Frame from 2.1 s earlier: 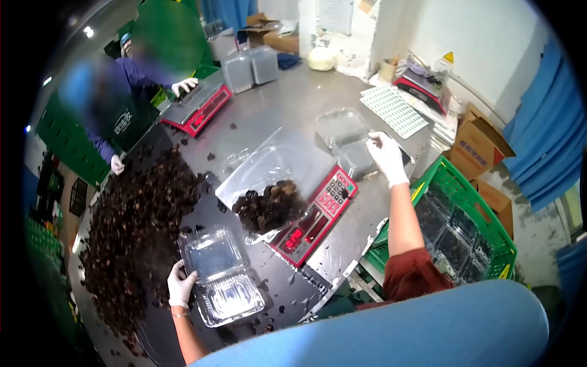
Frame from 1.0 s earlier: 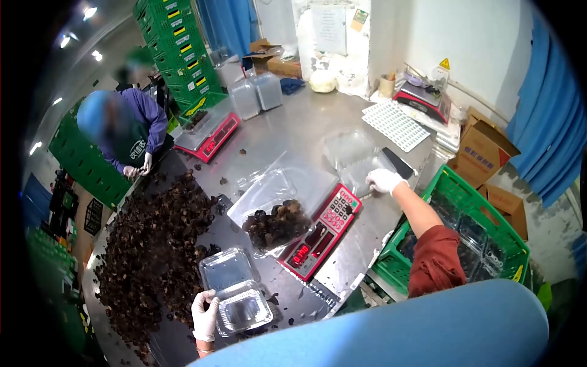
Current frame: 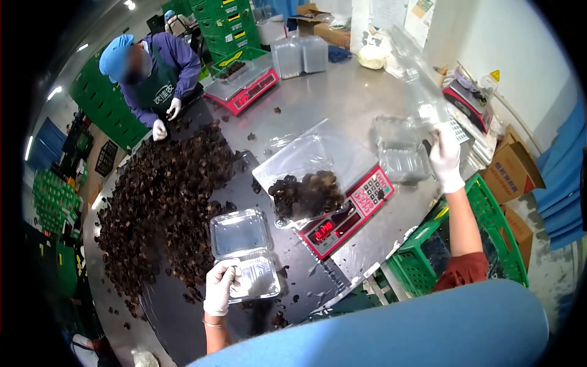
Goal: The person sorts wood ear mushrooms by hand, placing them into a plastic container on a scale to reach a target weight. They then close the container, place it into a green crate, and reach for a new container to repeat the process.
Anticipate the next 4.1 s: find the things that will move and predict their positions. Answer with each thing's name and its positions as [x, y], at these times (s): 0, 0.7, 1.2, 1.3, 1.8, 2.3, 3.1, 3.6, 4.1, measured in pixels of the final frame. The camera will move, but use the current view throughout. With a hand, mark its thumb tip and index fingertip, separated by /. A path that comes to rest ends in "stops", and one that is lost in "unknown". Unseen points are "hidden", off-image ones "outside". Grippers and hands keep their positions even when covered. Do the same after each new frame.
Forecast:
clear plastic clamshell container: [417, 81] [212, 258] [212, 264] [215, 264] [218, 263] [214, 258] [222, 239] [392, 99] [398, 147]
left hand: [233, 268]/[238, 262] [228, 298]/[217, 275] [232, 310]/[212, 284] [231, 309]/[215, 284] [228, 306]/[217, 282] [226, 300]/[211, 274] [232, 280]/[229, 261] [242, 269]/[242, 256] [241, 268]/[243, 259]
right hand: [435, 141]/[428, 130] [280, 293]/[266, 291] [296, 260]/[288, 248] [294, 262]/[286, 249] [293, 263]/[286, 251] [292, 271]/[282, 255] [290, 275]/[273, 275] [415, 153]/[409, 148] [417, 163]/[419, 159]

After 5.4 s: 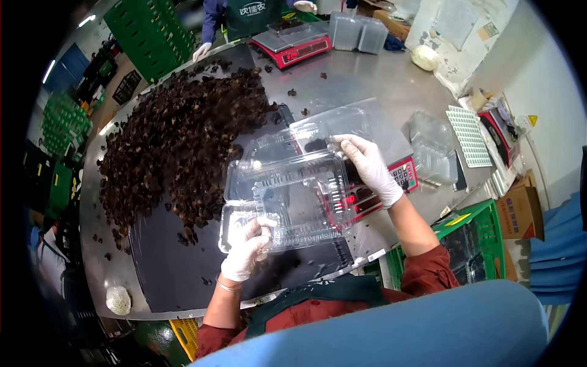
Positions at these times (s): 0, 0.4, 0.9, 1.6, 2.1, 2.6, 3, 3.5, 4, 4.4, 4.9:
clear plastic clamshell container: [295, 183] [297, 182] [277, 196] [271, 205] [260, 201] [261, 205] [256, 205] stops
clear plastic clamshell container: hidden hidden hidden hidden hidden [433, 148] [433, 148] [315, 177] [300, 195] [304, 199] [307, 192]
left hand: [267, 237]/[274, 224] [269, 237]/[276, 225] [248, 220]/[257, 216] [236, 231]/[247, 219] [224, 227]/[236, 223] [224, 233]/[216, 226] [211, 223]/[199, 213] [294, 232]/[294, 207] [268, 236]/[274, 223] [269, 242]/[275, 227] [264, 239]/[272, 225]
right hand: [343, 143]/[332, 141] [341, 146]/[333, 139] [337, 201]/[328, 181] [315, 223]/[317, 212] [324, 216]/[314, 204] [440, 170]/[439, 165] [445, 164]/[448, 163] [342, 228]/[330, 221] [368, 169]/[360, 166] [349, 171]/[345, 156] [348, 172]/[347, 153]

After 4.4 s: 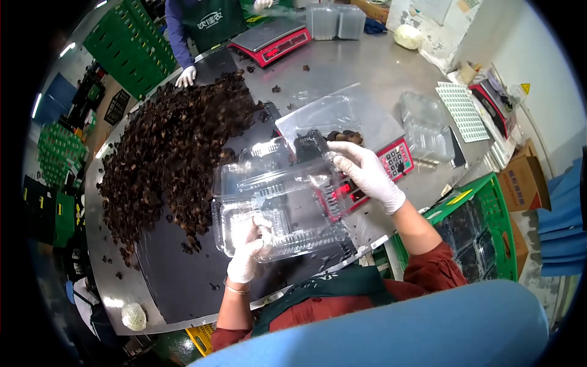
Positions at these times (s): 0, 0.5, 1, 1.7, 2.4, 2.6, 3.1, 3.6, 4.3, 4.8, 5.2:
clear plastic clamshell container: [289, 195] [290, 188] [246, 204] [257, 206] [257, 206] [257, 206] hidden hidden hidden hidden hidden
clear plastic clamshell container: [426, 127] [426, 127] [426, 127] [428, 121] [308, 188] [312, 186] [245, 201] [255, 199] stops
clear plastic clamshell container: hidden hidden hidden hidden [430, 127] [430, 127] [430, 127] [427, 126] [330, 136] [311, 163] [260, 178]
left hand: [263, 241]/[269, 225] [257, 239]/[266, 224] [205, 238]/[209, 238] [224, 231]/[212, 218] [290, 227]/[290, 205] [286, 226]/[289, 207] [217, 225]/[214, 224] [228, 216]/[217, 212] [220, 222]/[202, 216] [250, 230]/[244, 214] [235, 209]/[213, 179]
right hand: [334, 161]/[330, 145] [333, 162]/[331, 142] [429, 149]/[432, 142] [435, 140]/[433, 134] [347, 226]/[333, 221] [345, 229]/[331, 224] [429, 153]/[431, 138] [432, 158]/[436, 154] [356, 199]/[343, 192] [336, 219]/[316, 216] [323, 238]/[302, 237]

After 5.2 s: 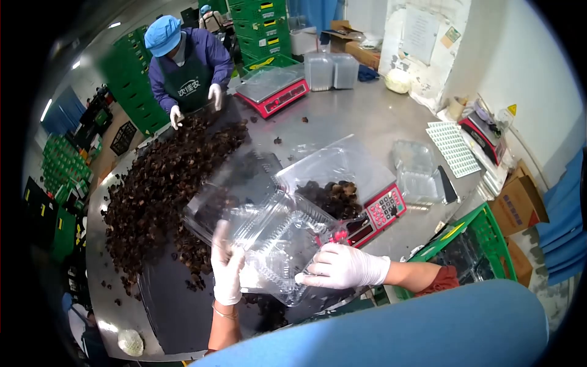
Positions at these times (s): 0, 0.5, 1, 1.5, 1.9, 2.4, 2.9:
clear plastic clamshell container: [266, 225] [294, 257] [307, 273] [315, 275] [303, 264] [303, 257] [299, 253]
left hand: [243, 251]/[223, 223] [256, 294]/[246, 254] [261, 307]/[260, 272] [267, 313]/[267, 274] [258, 283]/[252, 251] [262, 285]/[254, 256] [258, 274]/[245, 245]
right hand: [320, 277]/[302, 276] [341, 229]/[326, 206] [345, 256]/[332, 248] [345, 273]/[335, 261] [346, 258]/[335, 243] [342, 253]/[335, 237] [347, 247]/[335, 233]

